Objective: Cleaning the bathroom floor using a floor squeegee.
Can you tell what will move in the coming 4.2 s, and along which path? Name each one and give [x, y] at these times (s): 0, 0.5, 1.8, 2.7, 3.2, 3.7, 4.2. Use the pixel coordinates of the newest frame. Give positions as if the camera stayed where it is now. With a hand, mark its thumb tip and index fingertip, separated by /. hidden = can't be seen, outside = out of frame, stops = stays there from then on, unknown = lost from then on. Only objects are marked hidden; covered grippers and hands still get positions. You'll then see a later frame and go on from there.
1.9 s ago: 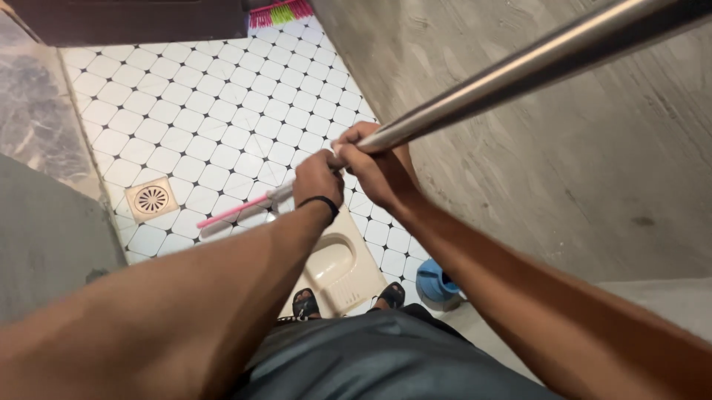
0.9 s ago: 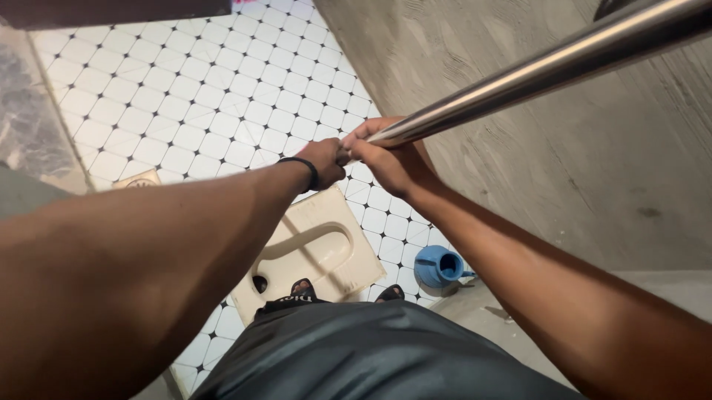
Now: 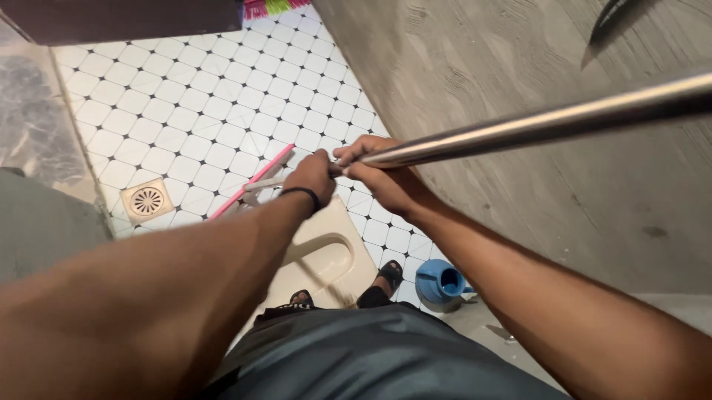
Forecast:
pink floor squeegee with long metal handle: [376, 160] [450, 144] [515, 125] [507, 95] [519, 157] [463, 171] [414, 143]
left hand: [332, 178]/[327, 167] [409, 175]/[403, 164] [463, 155]/[463, 149] [460, 117]/[451, 119] [464, 169]/[463, 167] [416, 193]/[413, 189] [400, 170]/[403, 160]
right hand: [349, 169]/[344, 164] [428, 137]/[429, 142] [506, 122]/[506, 118] [499, 97]/[502, 92] [506, 140]/[509, 145] [433, 150]/[450, 175] [423, 74]/[430, 127]

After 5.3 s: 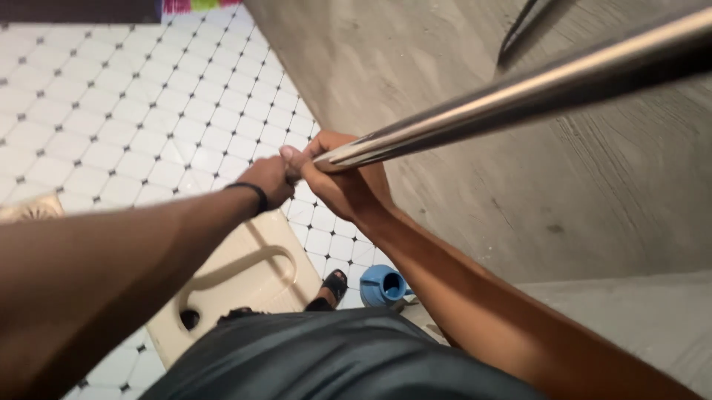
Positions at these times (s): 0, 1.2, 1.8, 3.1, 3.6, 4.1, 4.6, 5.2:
pink floor squeegee with long metal handle: [332, 161] [283, 95] outside outside outside outside [316, 43] [314, 84]
left hand: [293, 186]/[292, 184] [256, 156]/[262, 149] outside [262, 3]/[279, 17] outside/[239, 7] [279, 73]/[291, 84] [322, 77]/[332, 87] [310, 94]/[321, 105]
right hand: [284, 155]/[306, 171] [213, 92]/[249, 123] outside outside outside outside outside [315, 38]/[320, 69]

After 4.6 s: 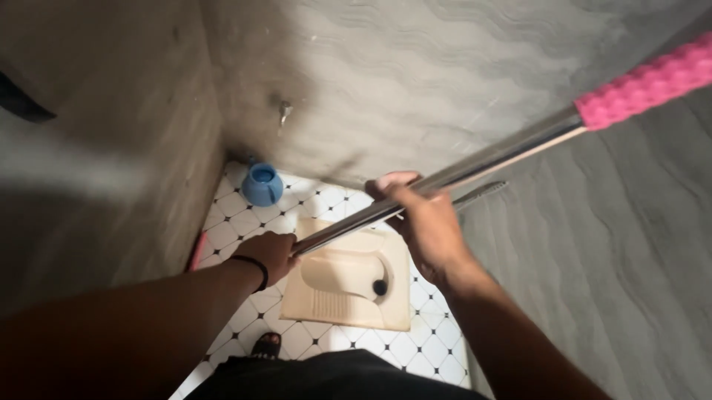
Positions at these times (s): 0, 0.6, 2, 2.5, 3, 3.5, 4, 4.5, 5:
pink floor squeegee with long metal handle: [345, 227] [325, 242] [354, 232] [334, 220] [330, 210] [373, 218] [356, 224] [381, 230] [441, 210]
left hand: [297, 260]/[287, 251] [310, 261]/[298, 254] [341, 248]/[327, 241] [325, 235]/[308, 232] [318, 227]/[302, 222] [359, 234]/[347, 225] [339, 233]/[332, 231] [356, 240]/[353, 237] [416, 222]/[413, 217]
right hand: [392, 188]/[383, 182] [333, 241]/[329, 232] [370, 219]/[369, 219] [348, 207]/[343, 203] [341, 190]/[342, 191] [390, 202]/[390, 202] [369, 210]/[368, 208] [399, 217]/[399, 214] [463, 193]/[461, 192]

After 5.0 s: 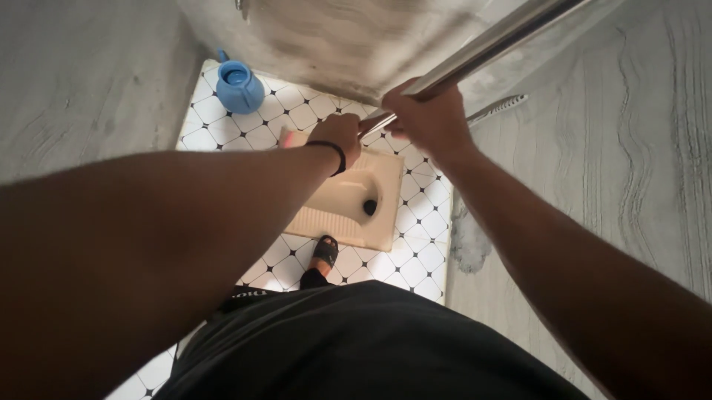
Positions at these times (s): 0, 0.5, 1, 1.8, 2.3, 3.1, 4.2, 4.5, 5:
pink floor squeegee with long metal handle: [376, 123] [363, 105] [292, 130] [414, 91] [433, 93] [334, 97] [323, 105] [322, 82] [317, 62]
left hand: [354, 138]/[355, 132] [348, 136]/[340, 125] [279, 149]/[276, 144] [393, 123]/[392, 113] [397, 117]/[407, 108] [328, 100]/[345, 107] [314, 116]/[328, 114] [312, 93]/[324, 91] [305, 62]/[309, 60]
right hand: [387, 99]/[390, 99] [369, 71]/[376, 70] [294, 109]/[297, 109] [428, 59]/[433, 62] [463, 44]/[449, 76] [335, 67]/[332, 83] [313, 78]/[319, 81] [315, 56]/[326, 61] [286, 5]/[298, 25]

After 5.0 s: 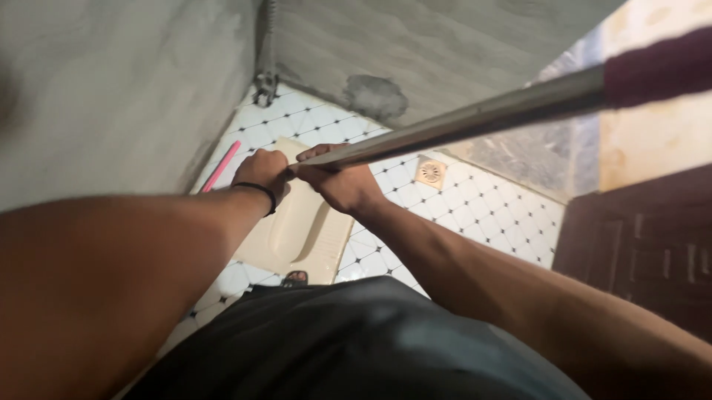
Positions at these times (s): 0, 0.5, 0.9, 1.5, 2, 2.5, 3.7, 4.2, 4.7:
pink floor squeegee with long metal handle: [317, 163] [331, 165] [313, 155] [348, 153] [365, 143] [326, 151] [334, 119] [394, 108] [384, 75]
left hand: [284, 182]/[279, 178] [315, 176]/[310, 174] [275, 178]/[276, 174] [335, 174]/[332, 163] [350, 165]/[346, 153] [297, 170]/[297, 165] [333, 142]/[312, 128] [386, 126]/[365, 118] [364, 88]/[355, 86]
right hand: [294, 171]/[301, 167] [337, 161]/[333, 154] [292, 162]/[294, 155] [359, 141]/[355, 139] [380, 125]/[372, 125] [317, 155]/[317, 145] [347, 91]/[346, 107] [425, 81]/[411, 86] [413, 43]/[403, 49]

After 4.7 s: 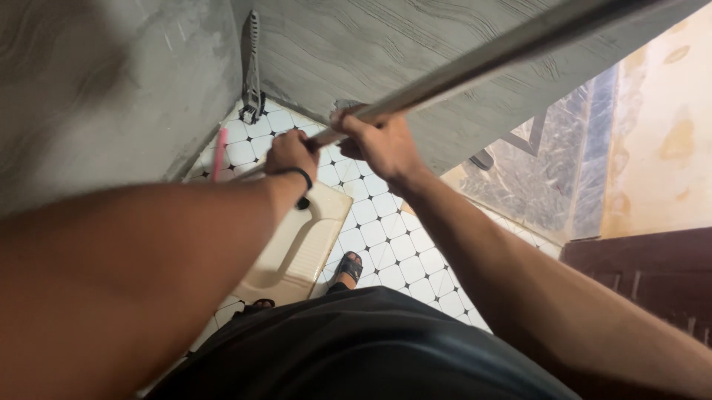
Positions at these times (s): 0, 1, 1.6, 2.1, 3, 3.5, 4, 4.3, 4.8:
pink floor squeegee with long metal handle: [326, 137] [358, 140] [395, 140] [415, 152] [275, 205] [202, 244] [223, 247] [200, 249] [237, 239]
left hand: [314, 141]/[305, 138] [337, 152]/[337, 146] [372, 149]/[373, 142] [387, 167]/[392, 161] [270, 213]/[268, 202] [212, 252]/[202, 240] [230, 247]/[229, 242] [202, 233]/[202, 240] [230, 241]/[227, 237]
right hand: [339, 120]/[336, 119] [377, 132]/[374, 128] [420, 135]/[418, 125] [448, 144]/[444, 142] [283, 208]/[279, 194] [182, 273]/[186, 256] [205, 272]/[211, 251] [183, 274]/[187, 256] [240, 255]/[239, 236]

